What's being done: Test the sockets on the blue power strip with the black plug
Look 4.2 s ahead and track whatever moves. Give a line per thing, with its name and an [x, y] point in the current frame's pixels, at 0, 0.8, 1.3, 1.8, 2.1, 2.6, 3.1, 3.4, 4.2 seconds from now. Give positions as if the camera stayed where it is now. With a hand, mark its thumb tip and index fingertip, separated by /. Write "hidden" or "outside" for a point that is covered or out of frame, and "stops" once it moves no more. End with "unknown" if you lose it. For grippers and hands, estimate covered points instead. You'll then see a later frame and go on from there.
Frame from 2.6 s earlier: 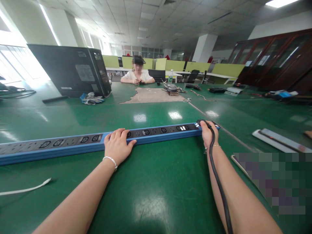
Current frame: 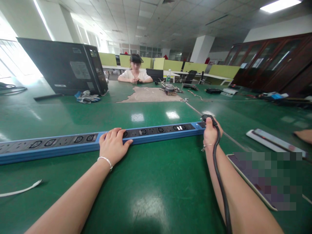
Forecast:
black plug with cable: [206, 118] [199, 123] [198, 124] [197, 123] [198, 124] [196, 122] [191, 123] stops
right hand: [208, 120]/[207, 117] [200, 123]/[200, 122] [198, 124]/[200, 122] [198, 125]/[199, 123] [198, 125]/[199, 124] [198, 122]/[198, 123] [192, 123]/[193, 123] [192, 124]/[193, 122] [193, 126]/[194, 124]

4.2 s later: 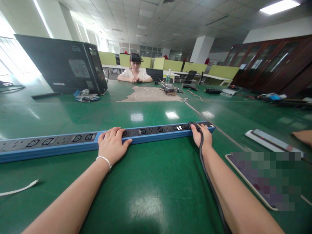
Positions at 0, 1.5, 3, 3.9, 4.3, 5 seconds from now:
black plug with cable: [191, 124] [190, 125] [170, 125] [169, 127] [169, 127] [174, 124]
right hand: [192, 126]/[194, 124] [192, 125]/[192, 124] [170, 126]/[169, 122] [169, 129]/[168, 123] [169, 128]/[169, 124] [178, 123]/[175, 122]

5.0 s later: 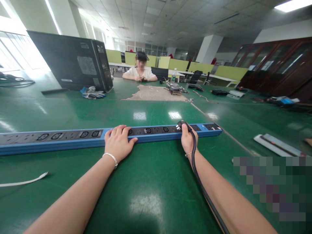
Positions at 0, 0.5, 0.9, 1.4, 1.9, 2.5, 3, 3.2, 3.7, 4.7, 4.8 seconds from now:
black plug with cable: [180, 125] [152, 126] [142, 126] [137, 128] [138, 130] [140, 131] [141, 134] [142, 132] [141, 133] [106, 121] [103, 127]
left hand: [136, 137]/[131, 128] [135, 138]/[131, 129] [135, 138]/[131, 129] [133, 137]/[131, 130] [134, 137]/[131, 129] [135, 137]/[131, 126] [138, 136]/[143, 127] [138, 132]/[143, 127] [138, 133]/[144, 127] [109, 124]/[111, 117] [104, 129]/[106, 122]
right hand: [185, 124]/[182, 122] [153, 126]/[152, 122] [139, 127]/[140, 123] [135, 128]/[138, 124] [137, 133]/[139, 125] [140, 138]/[140, 125] [145, 138]/[144, 127] stops

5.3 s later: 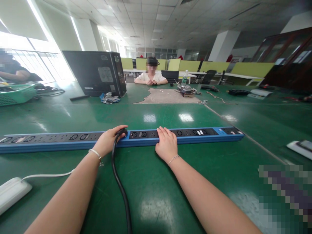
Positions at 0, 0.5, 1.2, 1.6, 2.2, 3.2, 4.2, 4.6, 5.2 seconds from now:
black plug with cable: [123, 133] [123, 135] [123, 136] [124, 136] [123, 135] [90, 132] [91, 136] stops
left hand: [125, 133]/[126, 127] [124, 137]/[127, 130] [126, 138]/[127, 131] [127, 137]/[127, 130] [126, 138]/[127, 131] [93, 135]/[93, 127] [95, 138]/[96, 131] stops

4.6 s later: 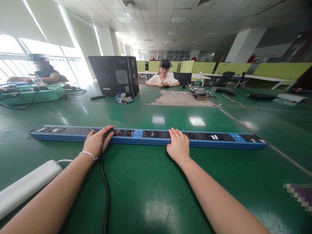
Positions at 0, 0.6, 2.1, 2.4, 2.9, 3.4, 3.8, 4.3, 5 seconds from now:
black plug with cable: [110, 132] [110, 132] [133, 128] [136, 130] [137, 132] stops
left hand: [113, 133]/[113, 127] [113, 133]/[113, 127] [134, 131]/[134, 123] [136, 132]/[137, 125] [137, 134]/[139, 128] [139, 136]/[141, 129] stops

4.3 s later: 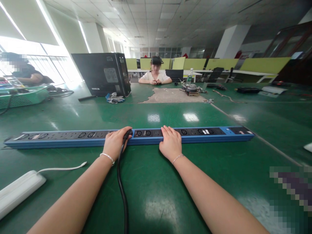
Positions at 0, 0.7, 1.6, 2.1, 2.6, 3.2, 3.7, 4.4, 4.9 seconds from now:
black plug with cable: [128, 133] [128, 134] [128, 133] [119, 124] [148, 128] [157, 129] [157, 129] [159, 133] [158, 133]
left hand: [131, 136]/[131, 129] [131, 136]/[132, 129] [130, 135]/[131, 129] [122, 128]/[120, 121] [150, 131]/[150, 124] [159, 131]/[158, 126] [158, 131]/[158, 126] [157, 134]/[161, 129] [156, 134]/[160, 127]

